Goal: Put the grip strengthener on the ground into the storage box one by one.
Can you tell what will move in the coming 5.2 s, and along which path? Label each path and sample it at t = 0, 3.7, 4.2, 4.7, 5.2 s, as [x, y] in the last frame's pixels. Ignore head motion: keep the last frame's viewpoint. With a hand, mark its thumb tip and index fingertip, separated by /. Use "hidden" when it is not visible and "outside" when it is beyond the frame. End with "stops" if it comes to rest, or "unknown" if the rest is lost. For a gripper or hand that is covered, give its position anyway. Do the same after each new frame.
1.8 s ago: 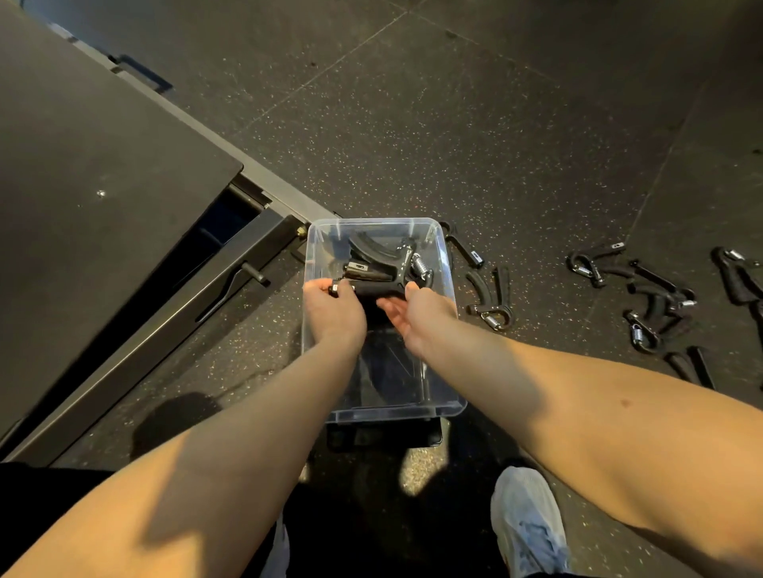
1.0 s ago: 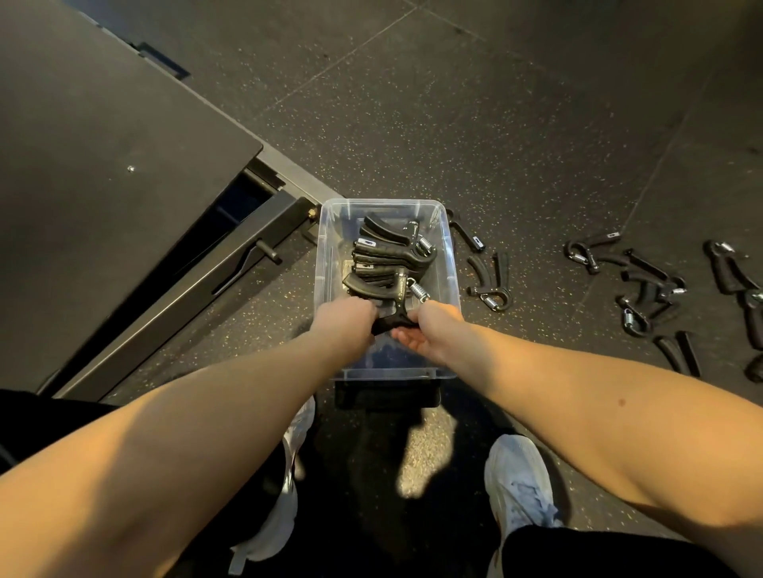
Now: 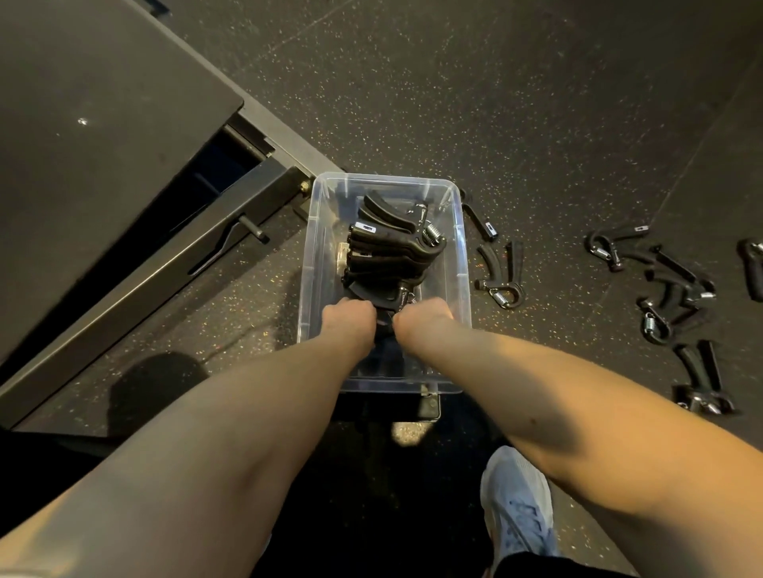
black grip strengthener: [384, 300] [395, 327] hidden hidden hidden
left hand: [368, 340]/[368, 322] [402, 326]/[392, 330] [597, 371]/[586, 373] [686, 441]/[667, 432] [688, 434]/[666, 419]
right hand: [411, 336]/[408, 332] [443, 320]/[439, 309] [700, 384]/[709, 384] [725, 479]/[718, 468] [706, 468]/[701, 453]

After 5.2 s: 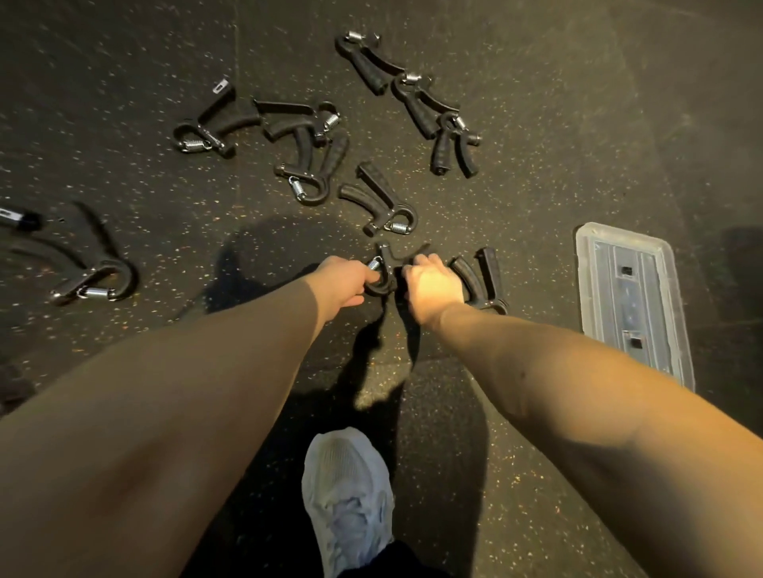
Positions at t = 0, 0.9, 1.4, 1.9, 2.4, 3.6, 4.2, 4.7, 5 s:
black grip strengthener: [396, 268] outside outside outside outside outside outside outside outside
left hand: [376, 276]/[364, 272] outside outside outside outside outside outside outside outside
right hand: [415, 288]/[408, 276] outside outside outside outside outside outside outside outside

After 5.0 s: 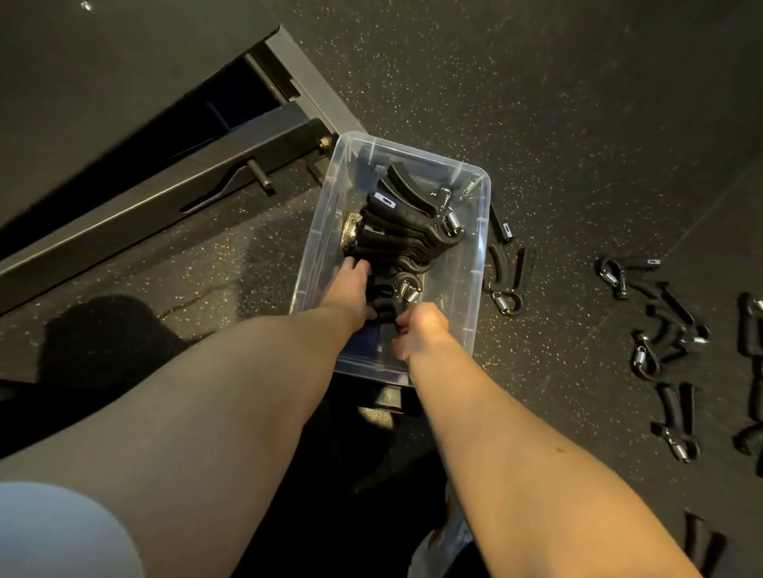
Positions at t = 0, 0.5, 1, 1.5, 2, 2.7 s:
black grip strengthener: [508, 282] [508, 282] [508, 282] [508, 282] [534, 285] [526, 304]
left hand: [373, 314]/[370, 272] [363, 290]/[363, 262] [383, 283]/[388, 281] [527, 365]/[532, 348] [522, 326]/[512, 310] [518, 307]/[509, 302]
right hand: [408, 324]/[396, 317] [401, 305]/[395, 296] [476, 318]/[459, 314] [588, 402]/[576, 397] [561, 358]/[555, 352] [524, 316]/[526, 315]

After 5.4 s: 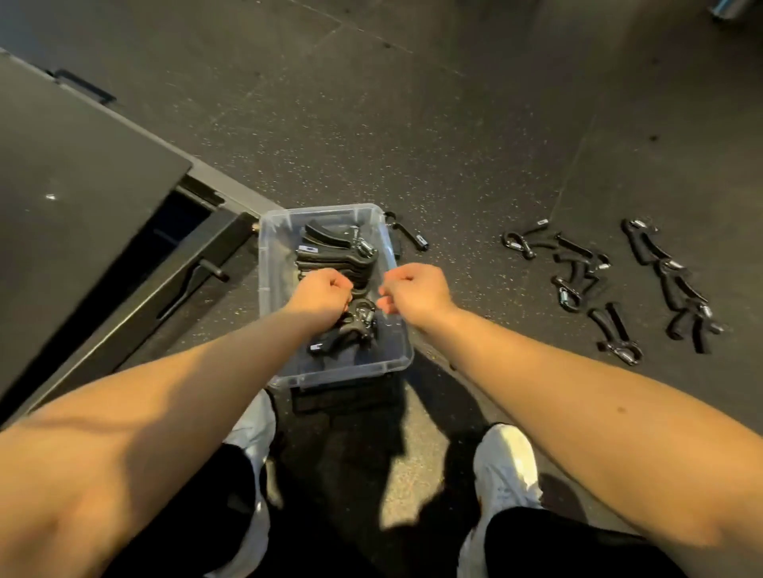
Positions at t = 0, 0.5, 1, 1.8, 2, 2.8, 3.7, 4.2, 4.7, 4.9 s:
black grip strengthener: [351, 327] [345, 317] [343, 317] [343, 278] [342, 275] [341, 290] [337, 306] [341, 311] [345, 316] [345, 317]
left hand: [347, 292]/[352, 299] [310, 306]/[320, 318] [309, 307]/[311, 308] [329, 276]/[334, 286] [327, 278]/[335, 273] [327, 299]/[301, 304] [322, 316]/[311, 318] unknown
right hand: [389, 291]/[380, 290] [343, 333]/[342, 340] [328, 337]/[332, 343] [356, 307]/[357, 308] [381, 287]/[381, 294] [377, 297]/[386, 278] [357, 318]/[358, 321] unknown

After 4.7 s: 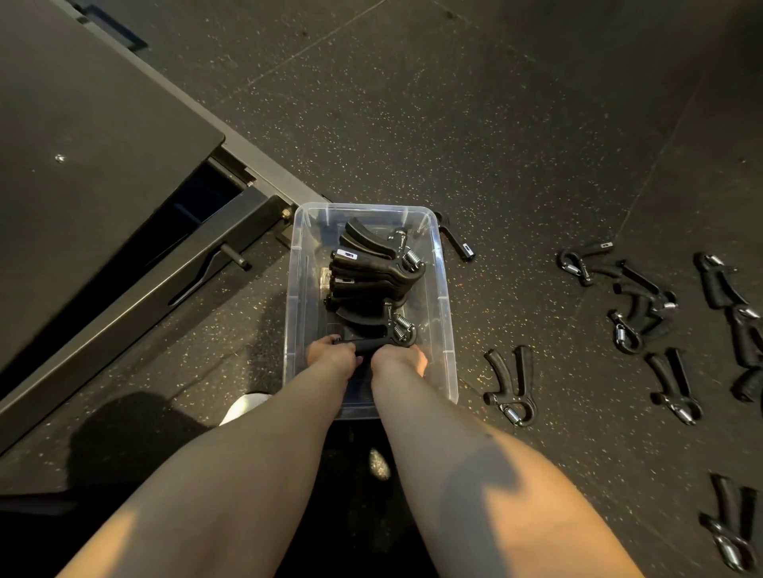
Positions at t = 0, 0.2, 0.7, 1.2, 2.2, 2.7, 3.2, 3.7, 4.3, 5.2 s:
black grip strengthener: [511, 387] [511, 387] [511, 387] [511, 387] [511, 387] [516, 387] [533, 392] [538, 317] [407, 303] [380, 315]
left hand: [353, 350]/[341, 339] [352, 350]/[338, 337] [354, 345]/[335, 344] [336, 349]/[332, 352] [483, 367]/[492, 368] [500, 403]/[489, 405] [520, 402]/[508, 403] [512, 310]/[499, 321] [383, 254]/[381, 276] [341, 349]/[343, 330]
right hand: [390, 352]/[403, 345] [384, 356]/[405, 346] [366, 360]/[404, 343] [370, 362]/[386, 343] [532, 374]/[523, 375] [537, 409]/[544, 407] [539, 423]/[550, 422] [548, 359]/[553, 362] [439, 339]/[446, 332] [395, 335]/[396, 339]

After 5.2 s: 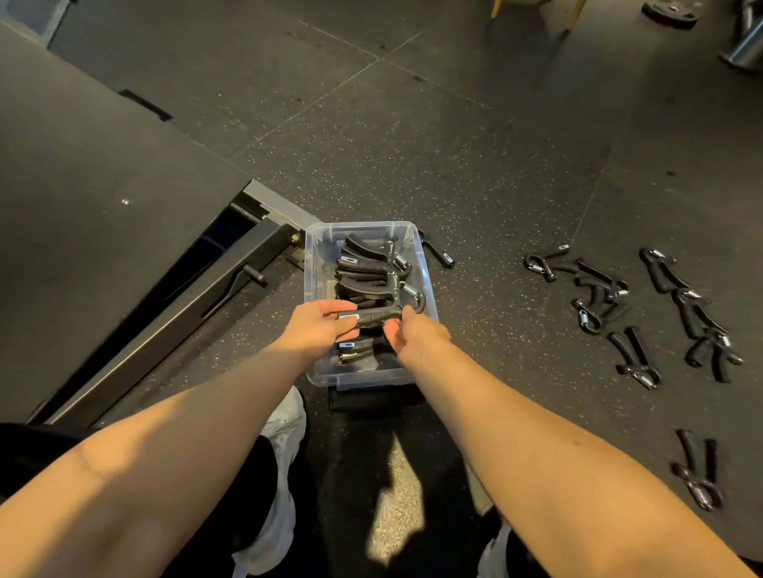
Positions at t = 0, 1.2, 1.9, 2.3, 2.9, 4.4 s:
black grip strengthener: [379, 301] [379, 322] [377, 324] [376, 326] [368, 327] [375, 326]
left hand: [351, 326]/[351, 314] [365, 345]/[369, 330] [364, 340]/[370, 328] [369, 347]/[368, 328] [355, 344]/[356, 333] [365, 330]/[361, 320]
right hand: [392, 313]/[393, 321] [405, 337]/[397, 327] [404, 349]/[383, 303] [408, 350]/[388, 310] [398, 346]/[376, 314] [397, 340]/[376, 301]

